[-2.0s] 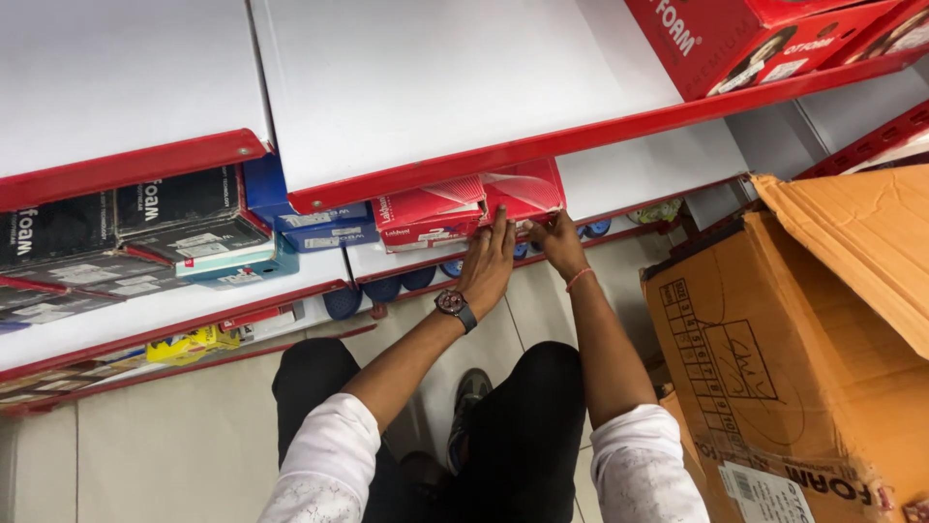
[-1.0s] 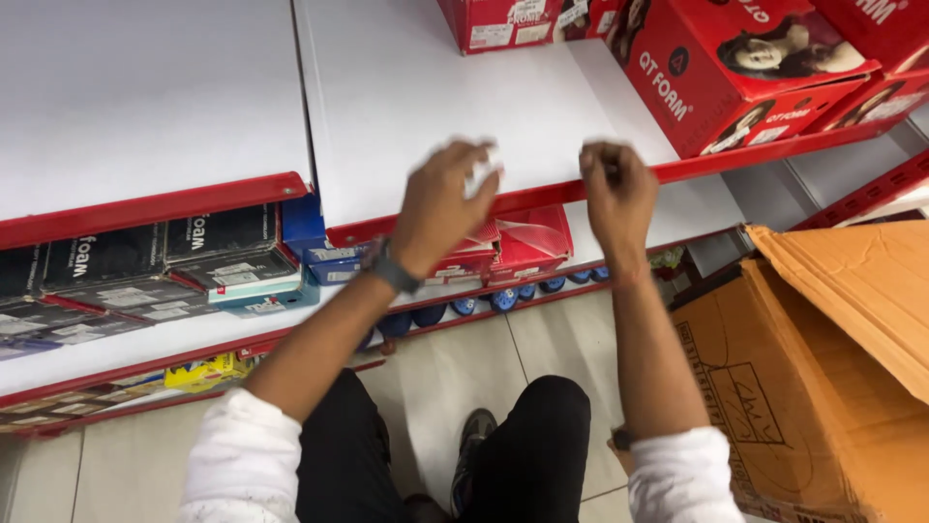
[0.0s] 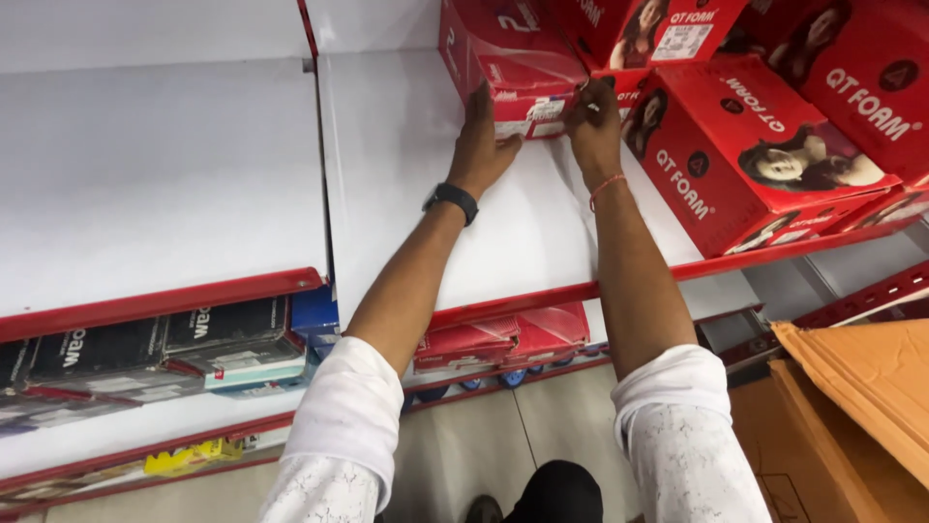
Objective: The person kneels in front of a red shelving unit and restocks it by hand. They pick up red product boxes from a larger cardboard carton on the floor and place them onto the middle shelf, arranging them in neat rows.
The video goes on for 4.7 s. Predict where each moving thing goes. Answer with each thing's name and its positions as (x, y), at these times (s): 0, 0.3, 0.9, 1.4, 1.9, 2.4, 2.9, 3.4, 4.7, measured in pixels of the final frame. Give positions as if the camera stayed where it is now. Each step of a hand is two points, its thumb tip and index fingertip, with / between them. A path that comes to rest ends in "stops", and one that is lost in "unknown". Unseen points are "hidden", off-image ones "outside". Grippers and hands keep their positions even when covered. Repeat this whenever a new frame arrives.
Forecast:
red Promex shoe box: (511, 61) (509, 78) (532, 144) (564, 256) (601, 288) (651, 363) (690, 518) (596, 397) (570, 317)
left hand: (519, 136)/(488, 75) (512, 118)/(468, 100) (510, 177)/(487, 170) (533, 270)/(509, 281) (530, 327)/(519, 309) (578, 460)/(544, 403) outside (567, 448)/(542, 430) (525, 384)/(517, 355)
right hand: (574, 103)/(581, 86) (573, 105)/(572, 103) (586, 179)/(592, 195) (668, 245)/(632, 223) (680, 318)/(672, 299) (700, 471)/(710, 408) outside (664, 451)/(660, 413) (623, 325)/(608, 304)

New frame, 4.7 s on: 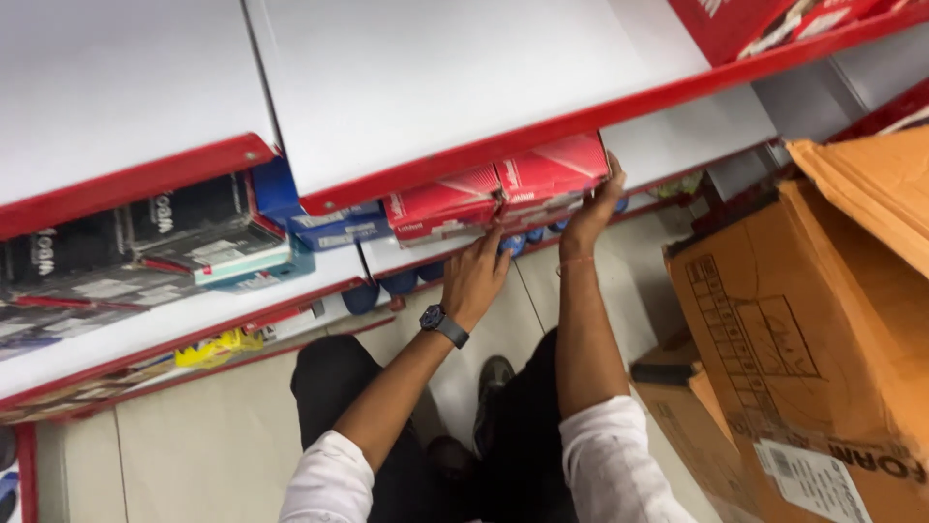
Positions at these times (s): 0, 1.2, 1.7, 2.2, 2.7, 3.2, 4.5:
red Promex shoe box: (552, 171) (542, 179) (531, 177) stops
left hand: (508, 251)/(497, 223) (534, 265)/(509, 215) (507, 196)/(505, 151) (500, 114)/(472, 60) outside outside (524, 18)/outside
right hand: (613, 176)/(597, 157) (598, 176)/(576, 172) (662, 193)/(664, 194) (720, 9)/outside (701, 17)/outside outside outside

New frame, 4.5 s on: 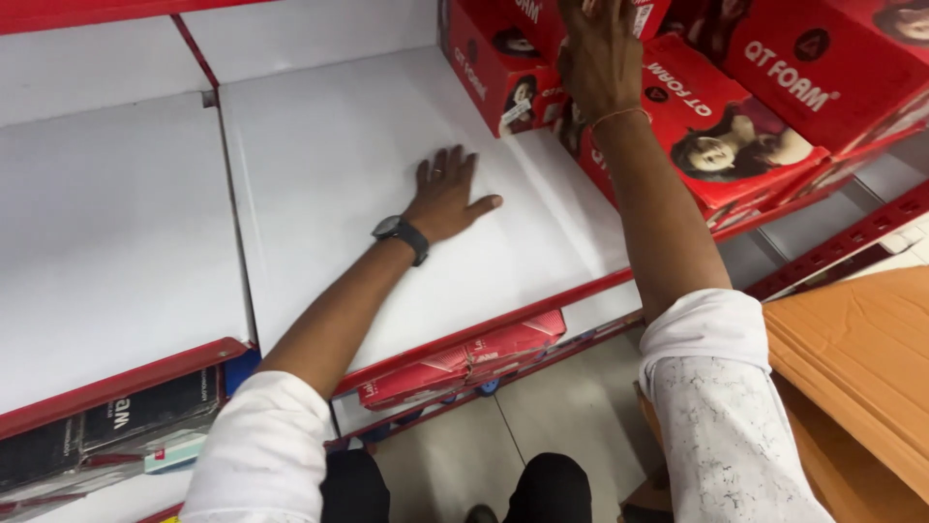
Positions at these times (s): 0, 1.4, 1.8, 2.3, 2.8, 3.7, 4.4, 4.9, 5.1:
red QT Foam box: (697, 134) (697, 134) (697, 134) (697, 134) (678, 152) (661, 150) (647, 149) stops
left hand: (498, 200)/(471, 151) (490, 254)/(463, 219) (492, 364)/(469, 295) (486, 360)/(461, 294) (488, 366)/(464, 300) (494, 371)/(470, 303) stops
right hand: (573, 45)/outside (666, 201)/(713, 167) (680, 204)/(733, 164) (669, 211)/(740, 169) (739, 132)/(781, 120) (713, 102)/(758, 101) (716, 97)/(718, 127) (713, 93)/(716, 113) (729, 94)/(732, 110)

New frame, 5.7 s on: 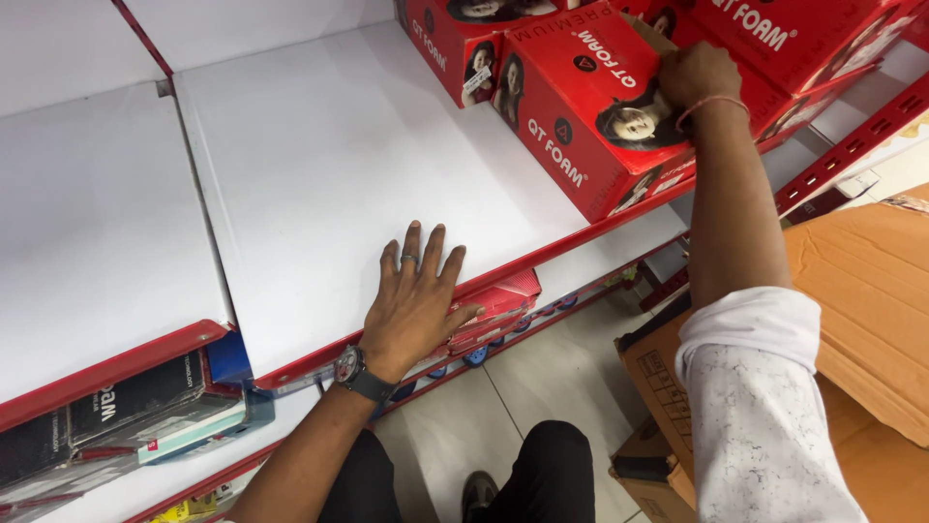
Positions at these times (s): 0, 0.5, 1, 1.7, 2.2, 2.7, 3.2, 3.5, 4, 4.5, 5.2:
red QT Foam box: (599, 105) (596, 109) (590, 109) (659, 88) (659, 98) stops
left hand: (481, 310)/(456, 249) (480, 307)/(457, 247) (480, 308)/(457, 246) (479, 297)/(456, 241) (486, 303)/(457, 243) (469, 284)/(448, 240) (447, 261)/(452, 226) (478, 278)/(463, 224) (600, 396)/(593, 318) (716, 495)/(725, 421) outside/(862, 453)
right hand: (663, 54)/(678, 68) (643, 57)/(664, 82) (655, 46)/(665, 53) (622, 116)/(643, 64) (615, 124)/(677, 57) (612, 305)/(644, 263) outside outside outside outside outside

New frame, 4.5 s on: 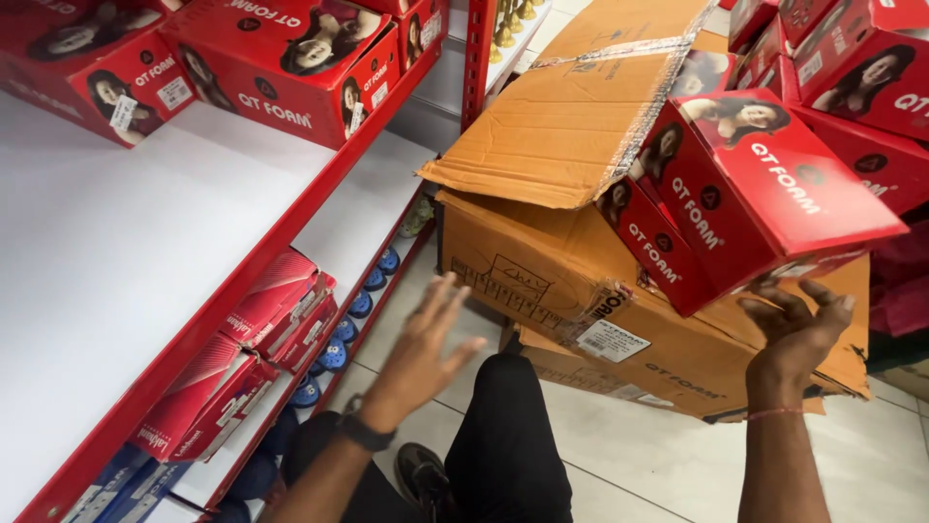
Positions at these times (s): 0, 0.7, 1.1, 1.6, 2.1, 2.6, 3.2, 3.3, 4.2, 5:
red QT Foam box: (762, 189) (689, 213) (700, 234) (679, 332) (578, 327) (411, 355) (401, 385) (399, 376) (369, 367) (395, 359)
red QT Foam box: (671, 250) (635, 294) (623, 250) (585, 295) (462, 285) (399, 350) (276, 478) stops
left hand: (481, 338)/(461, 283) (575, 308)/(556, 241) (615, 313)/(600, 233) (565, 440)/(560, 325) (402, 508)/(424, 380) (336, 445)/(346, 411) (380, 401)/(397, 399) (374, 401)/(393, 398) (324, 393)/(331, 374) (279, 414)/(315, 382)
right hand: (852, 302)/(798, 283) (790, 291)/(748, 260) (741, 284)/(729, 259) (657, 435)/(646, 405) (548, 404)/(537, 383) (489, 387)/(476, 374) (445, 360)/(429, 370) (447, 357)/(430, 361) (416, 365)/(427, 359) (474, 372)/(458, 354)

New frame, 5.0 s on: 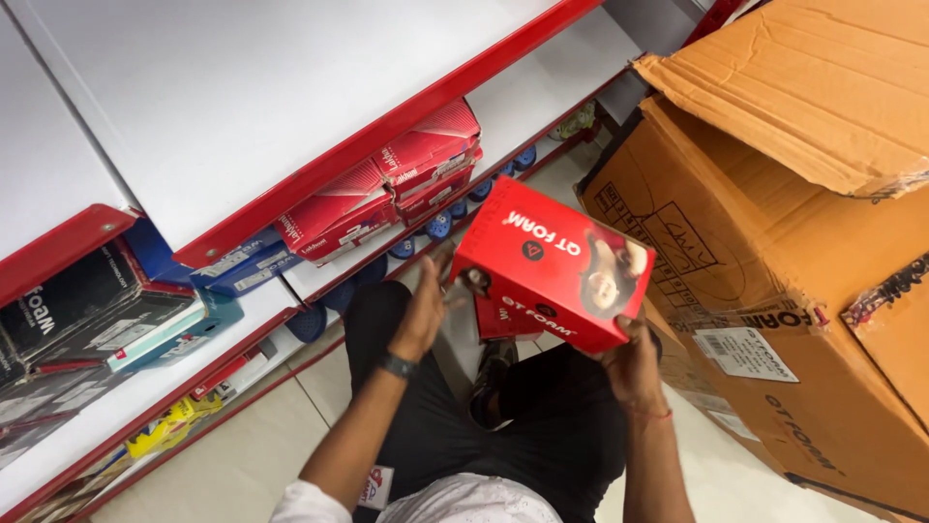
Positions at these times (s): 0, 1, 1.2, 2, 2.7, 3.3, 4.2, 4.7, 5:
red QT Foam box: (555, 264) (547, 254) (558, 248) (751, 9) outside outside stops
left hand: (421, 261)/(450, 246) (448, 232)/(506, 236) (453, 229)/(515, 232) (677, 185)/outside outside outside outside outside (581, 32)/outside
right hand: (620, 315)/(601, 288) (619, 276)/(619, 236) (640, 271)/(634, 231) (843, 133)/(883, 56) outside outside outside outside (653, 6)/outside

